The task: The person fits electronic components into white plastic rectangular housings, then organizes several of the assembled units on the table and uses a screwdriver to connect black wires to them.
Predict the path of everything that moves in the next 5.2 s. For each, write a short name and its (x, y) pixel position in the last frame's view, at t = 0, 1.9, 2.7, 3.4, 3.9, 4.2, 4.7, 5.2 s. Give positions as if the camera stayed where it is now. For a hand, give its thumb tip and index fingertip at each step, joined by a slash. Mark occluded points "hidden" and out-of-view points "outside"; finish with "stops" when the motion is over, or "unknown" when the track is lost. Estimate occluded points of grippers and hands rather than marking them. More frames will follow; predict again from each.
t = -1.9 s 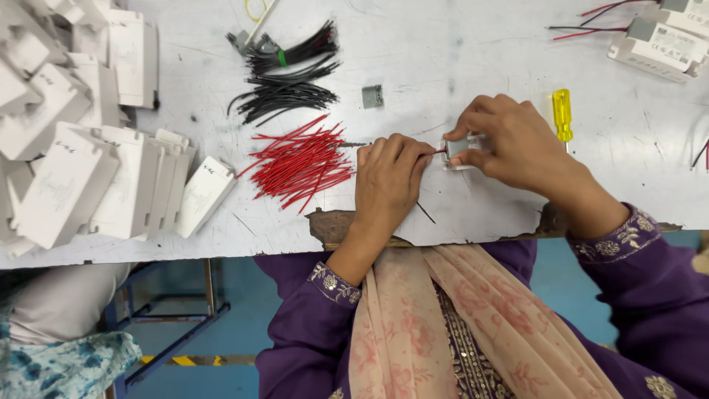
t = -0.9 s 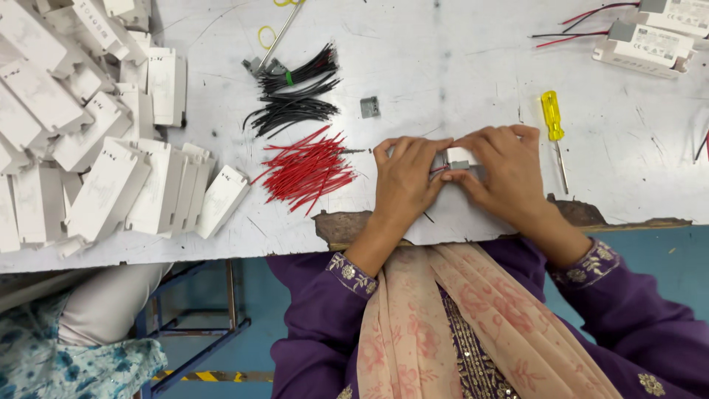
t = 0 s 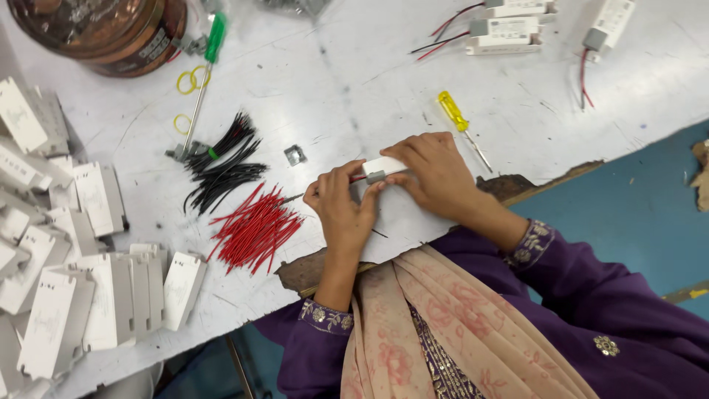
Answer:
white driver unit with grey cap and wires: (385, 170) hidden (531, 73) stops
pair of white plastic housings: hidden hidden (127, 326) (396, 292) (316, 47) (295, 95) stops
pair of white plastic housings: hidden hidden (136, 311) (381, 281) (390, 281) (365, 263) (369, 276) (382, 162)
single white plastic housing: hidden hidden hidden hidden (356, 284) (358, 279) (361, 271) (364, 265)
left hand: (382, 183)/(364, 164) (158, 319)/(21, 314) (142, 325)/(125, 268) (359, 256)/(396, 230) (374, 279)/(410, 234) (323, 259)/(389, 217) (334, 225)/(394, 210) (354, 214)/(397, 203)
right hand: (388, 183)/(385, 153) (458, 122)/(467, 97) (397, 187)/(392, 161) (434, 290)/(366, 252) (338, 77)/(305, 0) (386, 215)/(318, 165) (405, 286)/(330, 262) (415, 177)/(363, 126)

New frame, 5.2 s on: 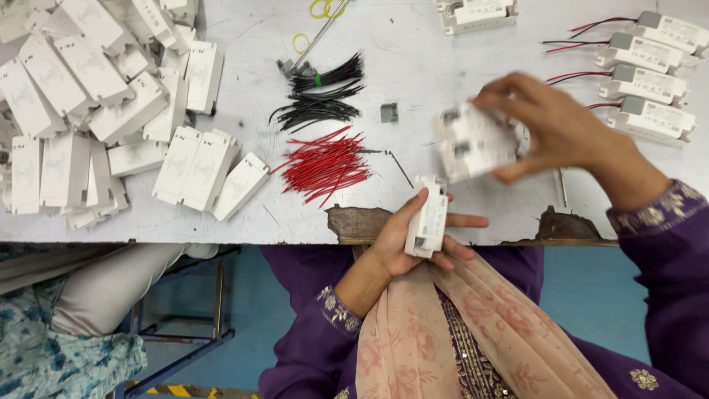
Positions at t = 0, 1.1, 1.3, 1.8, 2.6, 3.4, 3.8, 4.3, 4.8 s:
pair of white plastic housings: (476, 142) (468, 30) stops
single white plastic housing: (427, 219) (407, 231) (404, 223) (476, 84) (473, 66) stops
pair of white plastic housings: (206, 170) (206, 170) (206, 170) (197, 164) (429, 181) (502, 131) (476, 101) (464, 105) (464, 105)
left hand: (419, 184)/(461, 192) (372, 178)/(441, 195) (368, 178)/(433, 186) (221, 183)/(153, 150) (389, 170)/(446, 166) (365, 199)/(390, 180) (197, 220)/(184, 195) (262, 215)/(187, 160) (252, 200)/(199, 167)
right hand: (493, 172)/(472, 104) (435, 231)/(403, 199) (438, 216)/(423, 182) (468, 102)/(476, 65) (454, 217)/(467, 134) (510, 170)/(515, 105) (498, 145)/(497, 84) (488, 154)/(497, 87) (457, 176)/(460, 127)

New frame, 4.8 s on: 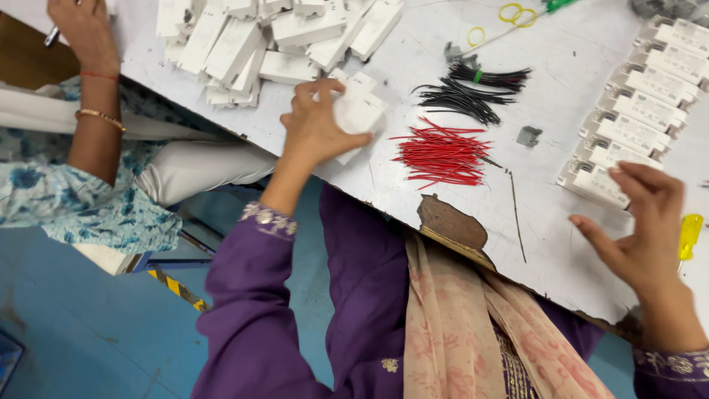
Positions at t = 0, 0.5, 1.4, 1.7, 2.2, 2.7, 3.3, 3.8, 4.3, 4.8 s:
pair of white plastic housings: hidden hidden hidden hidden hidden hidden hidden outside (689, 59) (665, 51)
pair of white plastic housings: (670, 69) (670, 69) (670, 69) (670, 69) (670, 69) (670, 69) (670, 69) (667, 107) (634, 108) (624, 99)
single white plastic housing: (648, 109) (648, 109) (648, 109) (648, 109) (648, 109) (648, 109) (640, 133) (615, 137) stops
pair of white plastic housings: (626, 146) (626, 146) (626, 146) (626, 146) (632, 166) (617, 168) (599, 170) (594, 174) stops
three white plastic housings: (354, 109) (447, 235) (580, 237) (591, 229) (587, 227) (576, 226) (561, 227) (574, 238) (568, 241) (564, 237)
left hand: (366, 141)/(339, 89) (419, 190)/(454, 216) (525, 192)/(533, 239) (522, 181)/(528, 160) (578, 209)/(568, 169) (590, 170)/(577, 140) (606, 125)/(589, 98) (565, 297)/(620, 249) (562, 286)/(609, 253) (564, 282)/(605, 247)
right hand: (573, 217)/(613, 173) (504, 265)/(469, 230) (555, 291)/(592, 216) (639, 266)/(690, 212) (675, 259)/(651, 210) (686, 225)/(658, 186) outside/(664, 157) (663, 98)/(686, 70) (639, 82)/(667, 54) (625, 71)/(652, 46)

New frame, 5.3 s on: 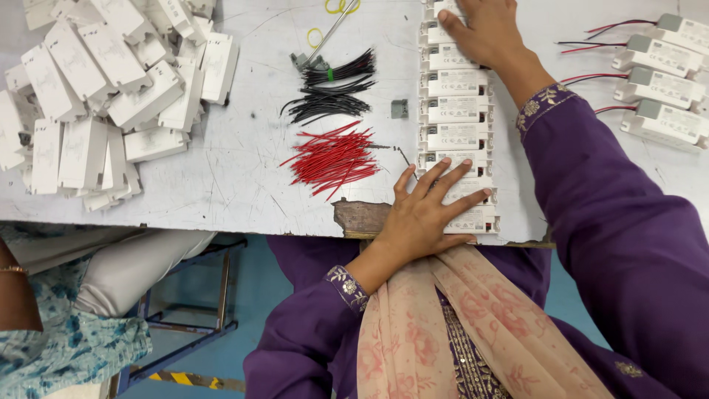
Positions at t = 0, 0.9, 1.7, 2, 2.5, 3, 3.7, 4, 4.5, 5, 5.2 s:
three white plastic housings: (459, 193) (448, 212) stops
yellow-handled screwdriver: hidden (552, 132) (575, 139) (561, 132) (565, 139) (570, 141) (563, 140) (548, 118) stops
loose bunch of black wires: (327, 103) (327, 103) (337, 101) (339, 101) (335, 98) (321, 102) (277, 88) (273, 90) (310, 111) (350, 136) (349, 143)
left hand: (475, 244)/(489, 193) (338, 175)/(321, 135) (332, 116)/(329, 88) (330, 113)/(326, 96) (325, 102)/(325, 98) (315, 109)/(324, 96) (272, 69)/(287, 67) (255, 57)/(278, 61) (278, 79)/(307, 78) (348, 115)/(365, 124) (351, 114)/(364, 132)

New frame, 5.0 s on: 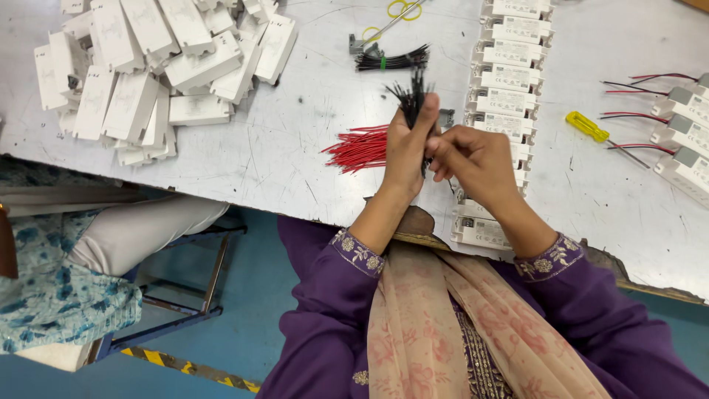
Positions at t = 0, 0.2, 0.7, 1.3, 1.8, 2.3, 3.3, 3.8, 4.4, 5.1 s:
yellow-handled screwdriver: (593, 131) (593, 131) (593, 131) (593, 131) (593, 131) (593, 131) (593, 208) (555, 226) (527, 226) (524, 232)
loose bunch of black wires: (414, 116) (411, 123) (407, 117) (470, 145) (469, 142) (411, 129) (440, 207) (442, 215) (446, 217) (450, 218)
left hand: (420, 95)/(428, 110) (422, 96)/(425, 118) (400, 94)/(421, 102) (522, 144)/(499, 138) (513, 144)/(494, 142) (428, 113)/(435, 127) (442, 220)/(435, 207) (442, 229)/(435, 211) (445, 232)/(440, 210) (447, 235)/(441, 210)
right hand: (438, 142)/(433, 149) (429, 155)/(429, 152) (456, 137)/(454, 159) (500, 122)/(465, 113) (491, 128)/(460, 119) (513, 148)/(489, 132) (641, 202)/(576, 224) (589, 213)/(540, 240) (551, 217)/(518, 244) (550, 228)/(515, 251)

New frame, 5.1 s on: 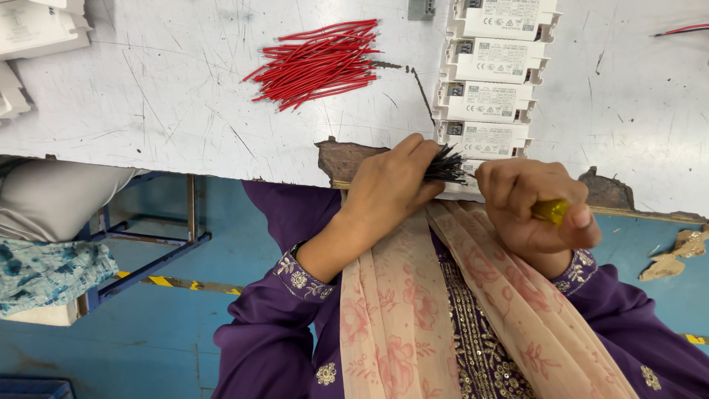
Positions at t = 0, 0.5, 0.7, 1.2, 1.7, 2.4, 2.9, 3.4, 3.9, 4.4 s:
yellow-handled screwdriver: (547, 207) (606, 140) (589, 134) (569, 142) (555, 148) (552, 164) (600, 97) (568, 77) (566, 75) (551, 92)
loose bunch of black wires: (443, 165) (409, 129) (417, 128) (403, 92) (430, 115) (439, 128) (401, 79) (421, 81) (419, 82) (430, 89)
left hand: (440, 187)/(432, 157) (401, 148)/(407, 118) (408, 144)/(414, 112) (409, 110)/(399, 85) (432, 133)/(420, 111) (434, 150)/(429, 117) (416, 94)/(406, 80) (427, 99)/(415, 78) (425, 97)/(412, 84) (431, 111)/(416, 87)
right hand: (589, 212)/(530, 218) (668, 125)/(577, 164) (644, 115)/(559, 155) (616, 128)/(539, 157) (603, 134)/(531, 161) (590, 156)/(528, 175) (656, 74)/(565, 123) (616, 54)/(541, 101) (605, 59)/(534, 103) (594, 79)/(525, 121)

